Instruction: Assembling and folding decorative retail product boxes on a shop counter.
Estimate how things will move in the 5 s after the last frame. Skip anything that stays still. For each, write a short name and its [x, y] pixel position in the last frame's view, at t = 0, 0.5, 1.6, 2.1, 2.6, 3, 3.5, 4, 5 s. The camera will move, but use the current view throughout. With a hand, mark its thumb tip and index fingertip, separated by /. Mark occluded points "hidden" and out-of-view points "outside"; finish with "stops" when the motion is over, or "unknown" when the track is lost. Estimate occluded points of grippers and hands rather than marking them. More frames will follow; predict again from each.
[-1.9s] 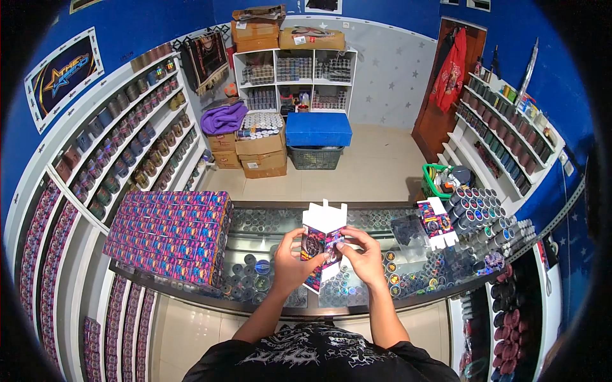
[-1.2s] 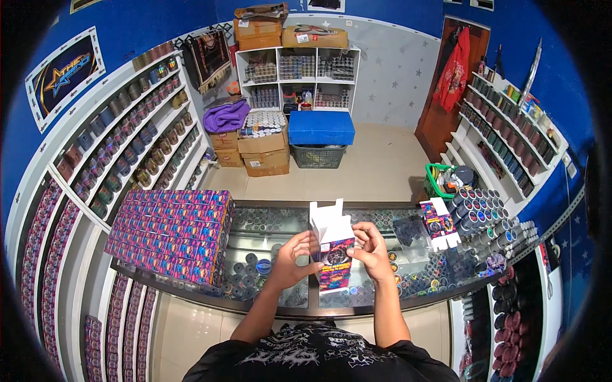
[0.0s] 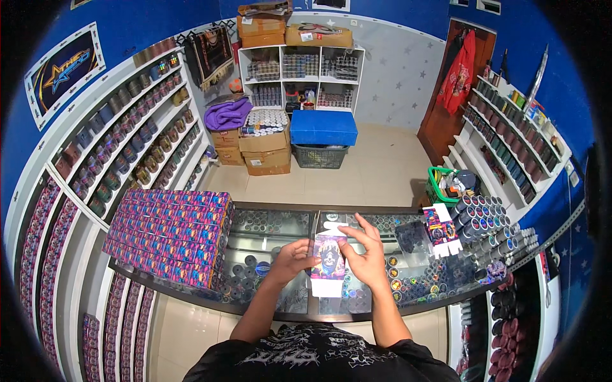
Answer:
colorful printed cardboard product box: [329, 256] [326, 259] [321, 260] [321, 260] [322, 258] [320, 255] [314, 254] [299, 251] [284, 266]
left hand: [318, 260]/[319, 244] [320, 267]/[318, 246] [325, 272]/[315, 244] [323, 272]/[313, 244] [323, 271]/[313, 243] [322, 269]/[312, 240] [314, 269]/[304, 240] [295, 275]/[287, 239] [279, 282]/[273, 248]
right hand: [342, 245]/[343, 230] [342, 253]/[342, 246] [335, 255]/[333, 252] [337, 257]/[335, 253] [339, 254]/[338, 253] [343, 251]/[344, 248] [341, 255]/[340, 248] [325, 264]/[320, 251] [298, 287]/[301, 261]

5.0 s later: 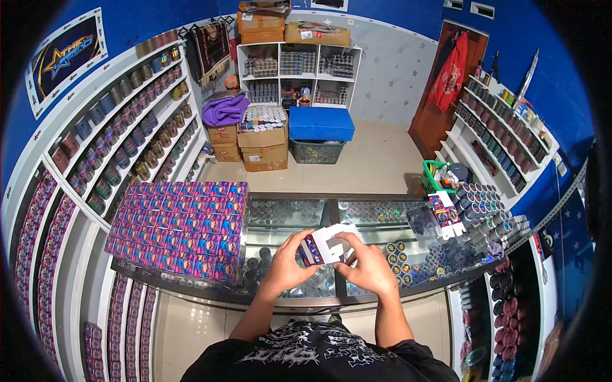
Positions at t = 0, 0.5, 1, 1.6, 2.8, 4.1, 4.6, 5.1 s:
colorful printed cardboard product box: [324, 247] [323, 244] [323, 242] [323, 242] [374, 235] [350, 242] stops
left hand: [318, 265]/[312, 231] [317, 262]/[310, 228] [319, 262]/[311, 226] [320, 264]/[305, 227] [371, 252]/[368, 222] [344, 235]/[345, 229] [338, 236]/[339, 229] [333, 231]/[331, 223]
right hand: [339, 266]/[341, 241] [338, 264]/[338, 235] [342, 266]/[343, 228] [342, 270]/[341, 229] [388, 233]/[397, 214] [356, 235]/[357, 230] [358, 234]/[360, 228] [357, 232]/[359, 224]

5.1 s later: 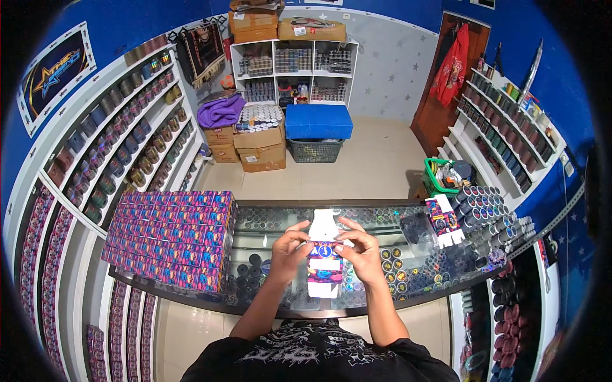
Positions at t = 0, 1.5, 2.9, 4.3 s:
colorful printed cardboard product box: [324, 257] [336, 262] [336, 260] [328, 261]
left hand: [312, 246]/[309, 238] [328, 270]/[330, 244] [325, 276]/[331, 248] [317, 269]/[321, 242]
right hand: [335, 249]/[338, 240] [349, 245]/[354, 228] [355, 256]/[354, 245] [342, 262]/[341, 245]

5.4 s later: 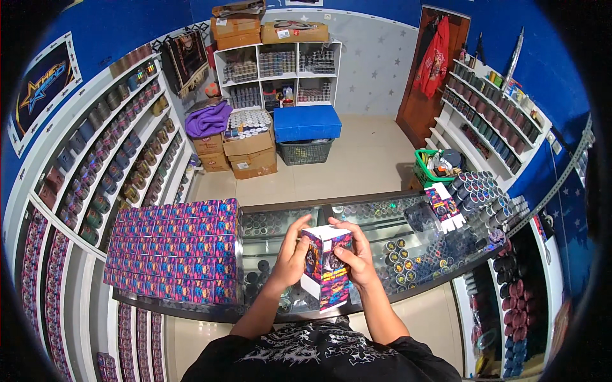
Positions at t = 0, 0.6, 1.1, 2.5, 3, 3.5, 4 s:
colorful printed cardboard product box: [326, 263] [319, 274] [327, 277] [369, 264] [369, 259] [371, 238] [374, 235]
left hand: [306, 239]/[311, 220] [315, 254]/[317, 248] [320, 256]/[321, 250] [353, 243]/[353, 239] [346, 232]/[350, 231] [342, 235]/[349, 233] [365, 267]/[355, 231]
right hand: [336, 251]/[337, 225] [323, 258]/[326, 248] [332, 257]/[334, 252] [379, 241]/[377, 235] [389, 251]/[382, 226] [385, 258]/[385, 222] [385, 263]/[381, 229]

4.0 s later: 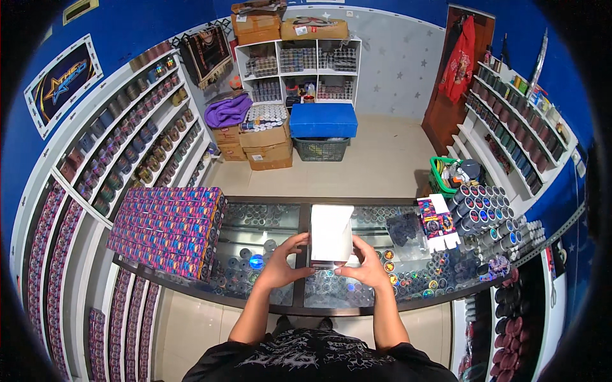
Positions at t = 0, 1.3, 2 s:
colorful printed cardboard product box: [330, 241] [272, 261] [289, 238]
left hand: [313, 271]/[309, 233] [261, 280]/[261, 261] [280, 257]/[278, 240]
right hand: [336, 272]/[340, 235] [274, 283]/[286, 259] [292, 258]/[301, 242]

